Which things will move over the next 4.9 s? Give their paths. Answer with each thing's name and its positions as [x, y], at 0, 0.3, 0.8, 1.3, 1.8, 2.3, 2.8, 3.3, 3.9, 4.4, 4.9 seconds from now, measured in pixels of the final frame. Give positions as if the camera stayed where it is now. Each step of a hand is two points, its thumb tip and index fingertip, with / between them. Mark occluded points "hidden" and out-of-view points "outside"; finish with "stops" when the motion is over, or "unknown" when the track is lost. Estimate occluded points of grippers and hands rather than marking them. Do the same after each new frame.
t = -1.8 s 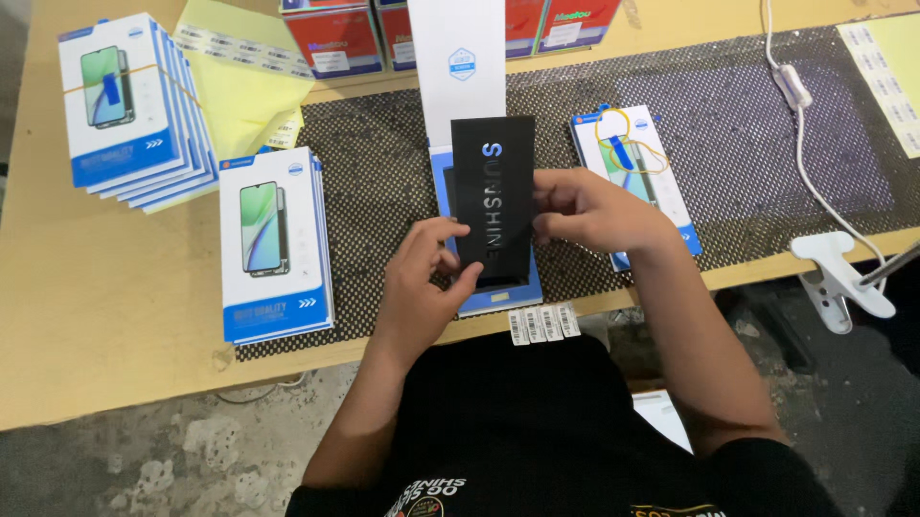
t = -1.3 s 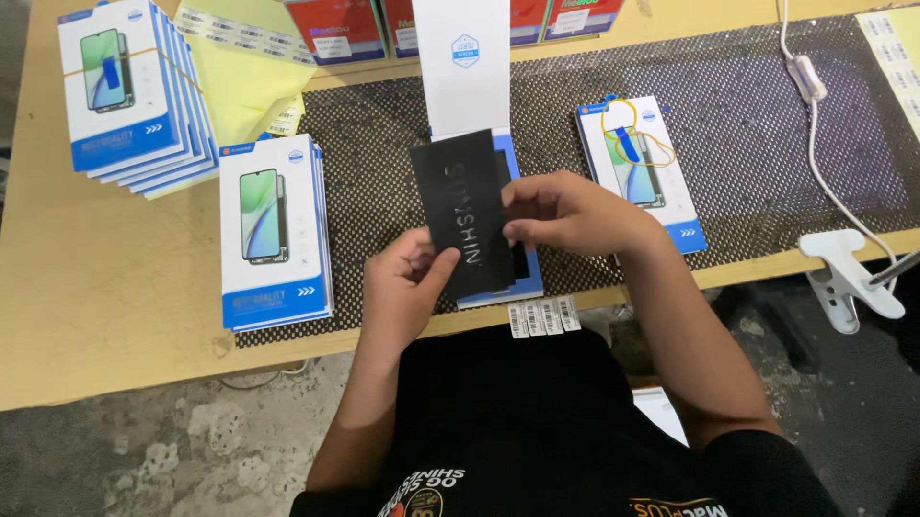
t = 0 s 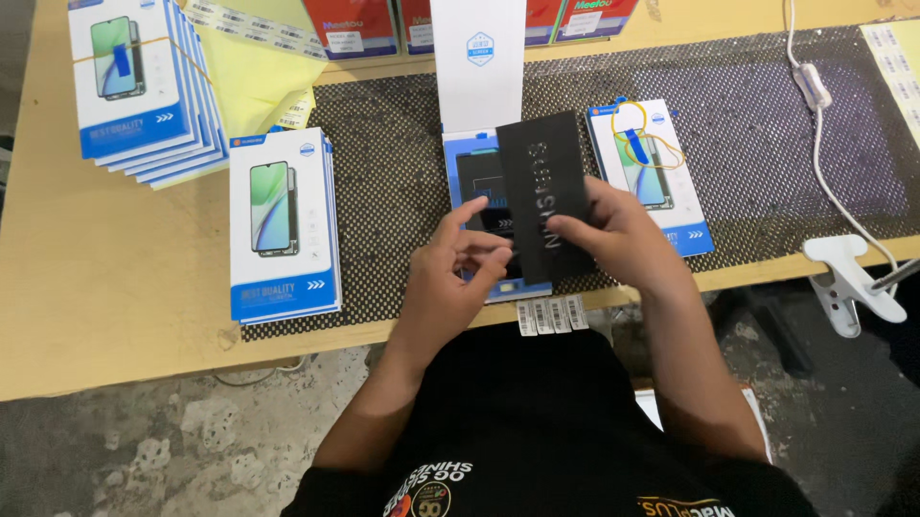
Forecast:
black SUNSHINE card: [546, 197] [577, 189] [571, 205] [566, 214] [561, 217] [574, 232] stops
phone screen with protective film: [487, 205] [487, 205] [487, 205] [487, 205] [487, 205] [487, 205] [487, 205] [496, 215] [495, 206] [505, 201] [502, 218]
left hand: [501, 248]/[480, 194] [471, 252]/[462, 226] [477, 260]/[469, 236] [478, 262]/[470, 236] [479, 262]/[472, 239] [510, 300]/[478, 229] [503, 294]/[479, 230] [503, 293]/[478, 229] [507, 293]/[449, 196] [504, 301]/[508, 266] [491, 289]/[500, 272]
right hand: [552, 222]/[546, 201] [580, 215]/[600, 164] [570, 229]/[605, 170] [559, 237]/[590, 190] [554, 248]/[586, 194] [522, 182]/[519, 164] [514, 161]/[515, 147] [505, 158]/[518, 147] [510, 129]/[513, 116] [544, 121]/[531, 98] [540, 148]/[539, 128]

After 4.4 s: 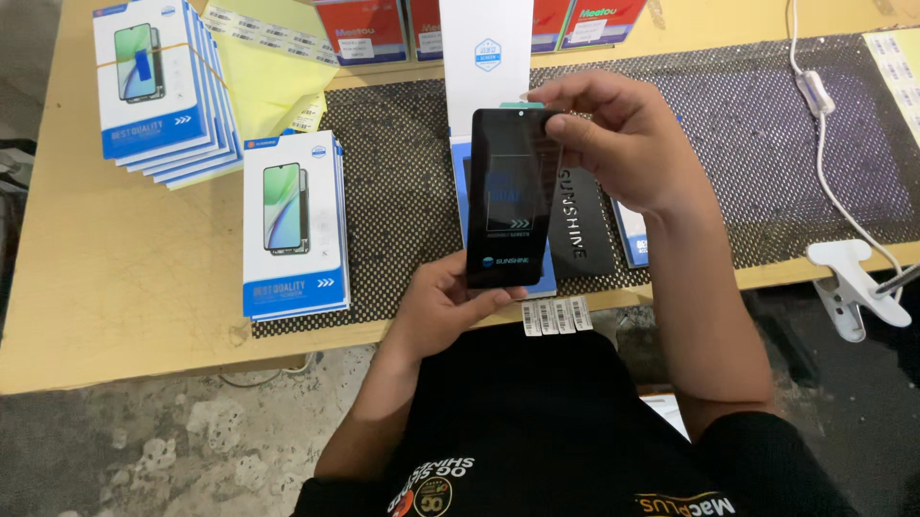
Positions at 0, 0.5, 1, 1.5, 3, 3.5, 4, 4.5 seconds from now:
phone screen with protective film: [510, 197] [508, 213] [519, 215] [531, 215] [517, 204] [523, 190] stops
left hand: [510, 300]/[514, 266] [496, 288]/[505, 272] [500, 289]/[508, 270] [498, 292]/[504, 278] [441, 258]/[432, 241] [441, 236]/[429, 211] stops
right hand: [548, 125]/[536, 103] [544, 150]/[544, 131] [563, 147]/[567, 152] [567, 218]/[570, 212] [608, 263]/[603, 264] [629, 269]/[618, 270] [630, 275]/[621, 274] [625, 281]/[618, 276]

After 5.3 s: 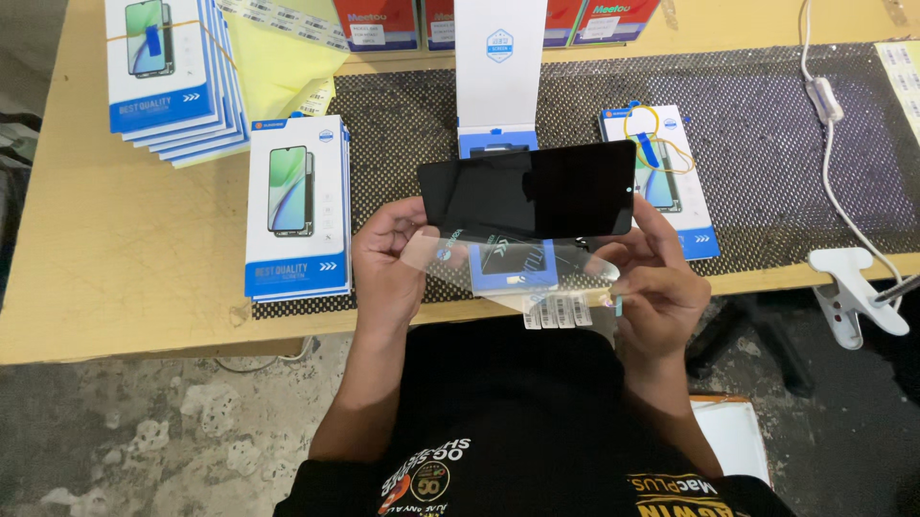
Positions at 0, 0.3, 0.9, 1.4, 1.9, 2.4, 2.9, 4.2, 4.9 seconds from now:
phone screen with protective film: [528, 192] [526, 186] [545, 210] [543, 249] [537, 269] [535, 269] [541, 258] stops
left hand: [432, 227]/[423, 203] [435, 227]/[426, 202] [462, 250]/[457, 222] [461, 273]/[467, 211] [445, 247]/[465, 220] [448, 245]/[469, 222] [462, 243]/[474, 222] [478, 252]/[488, 228] [471, 251]/[484, 228]
right hand: [620, 301]/[614, 290] [618, 281]/[615, 277] [668, 245]/[683, 224] [660, 246]/[661, 219] [624, 260]/[634, 261] [624, 262]/[628, 259] [631, 241]/[626, 243] [652, 245]/[650, 243] [661, 279]/[653, 274]

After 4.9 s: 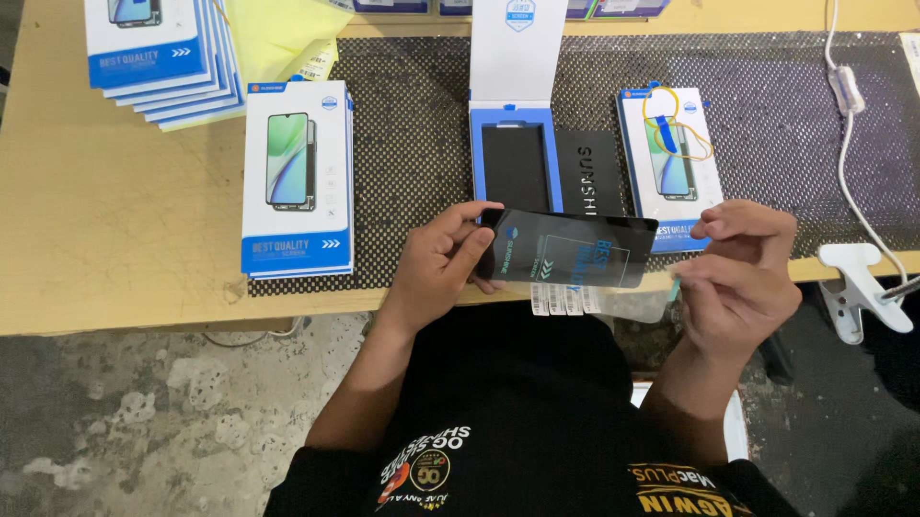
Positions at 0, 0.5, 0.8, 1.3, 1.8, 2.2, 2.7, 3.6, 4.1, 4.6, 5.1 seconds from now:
phone screen with protective film: [565, 248] [561, 240] [559, 232] [561, 229] [566, 217] [569, 202] [579, 200] [583, 196] [581, 199] [581, 201] [573, 178]
left hand: [488, 235]/[501, 210] [478, 228]/[489, 208] [475, 221]/[483, 206] [474, 216]/[484, 203] [478, 203]/[488, 192] [478, 195]/[494, 178] [486, 187]/[493, 175] [479, 178]/[489, 175] [479, 183]/[486, 180] [481, 185]/[487, 182] [477, 185]/[482, 171]
right hand: [689, 272]/[680, 266] [663, 226]/[663, 226] [659, 215]/[658, 213] [669, 214]/[665, 215] [665, 199]/[669, 197] [674, 181]/[675, 180] [690, 173]/[694, 172] [701, 174]/[710, 177] [701, 183]/[711, 188] [704, 182]/[709, 184] [748, 193]/[759, 206]

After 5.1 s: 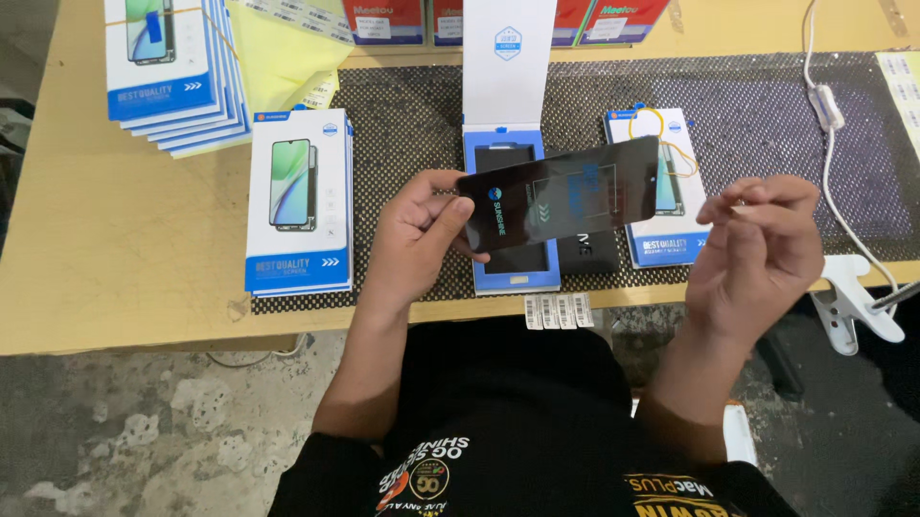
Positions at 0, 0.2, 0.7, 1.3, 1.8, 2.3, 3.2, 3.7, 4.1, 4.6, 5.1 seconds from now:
phone screen with protective film: [561, 195] [552, 172] [562, 160] [525, 159] [542, 173] [542, 171] [522, 161] [527, 159] [527, 160] [536, 171] [542, 172]
left hand: [470, 204]/[474, 190] [467, 204]/[464, 182] [494, 233]/[477, 187] [492, 255]/[465, 200] [531, 272]/[500, 228] [528, 269]/[494, 226] [502, 254]/[479, 211] [499, 255]/[478, 209] [498, 257]/[477, 207] [493, 244]/[497, 208] [483, 235]/[506, 216]
right hand: [729, 207]/[738, 219] [714, 255]/[718, 270] [502, 307]/[515, 197] [591, 235]/[619, 158] [525, 250]/[532, 216] [552, 223]/[535, 220] [527, 247]/[547, 192] [531, 250]/[540, 200] [511, 260]/[537, 200] [548, 242]/[543, 227] [546, 241]/[542, 227]

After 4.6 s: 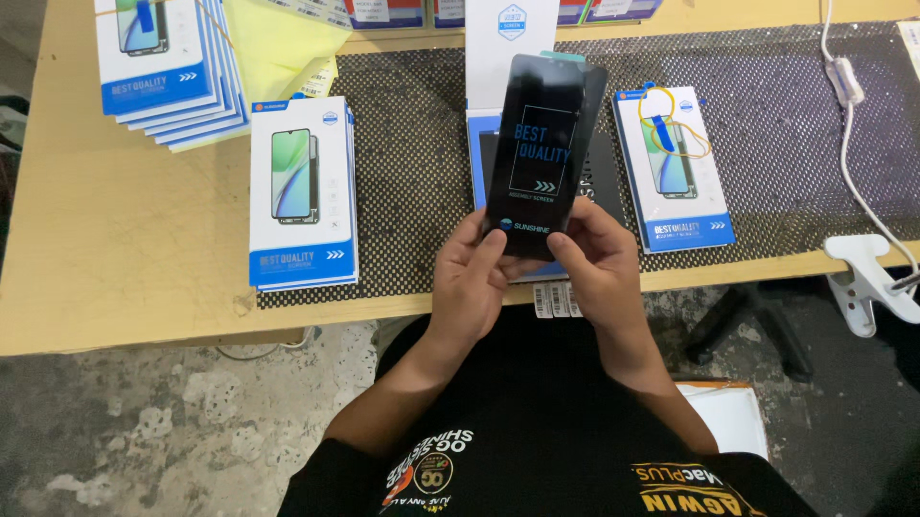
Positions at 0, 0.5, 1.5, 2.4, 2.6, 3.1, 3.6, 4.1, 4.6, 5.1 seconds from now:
phone screen with protective film: [542, 157] [548, 157] [547, 151] [515, 175] [492, 165] [507, 172] [524, 177] [530, 178] [516, 174] [513, 172]
left hand: [499, 234]/[502, 196] [489, 225]/[511, 204] [503, 238]/[512, 196] [515, 257]/[504, 180] [491, 245]/[491, 189] [499, 254]/[493, 183] [505, 258]/[515, 189] [516, 280]/[521, 185] [480, 245]/[506, 193] [481, 249]/[508, 196]
right hand: [556, 230]/[550, 215] [553, 229]/[549, 215] [548, 242]/[564, 184] [510, 267]/[532, 212] [485, 289]/[515, 218] [530, 261]/[529, 232] [532, 242]/[517, 233] [509, 251]/[516, 246] [501, 256]/[506, 257] [506, 273]/[515, 272]

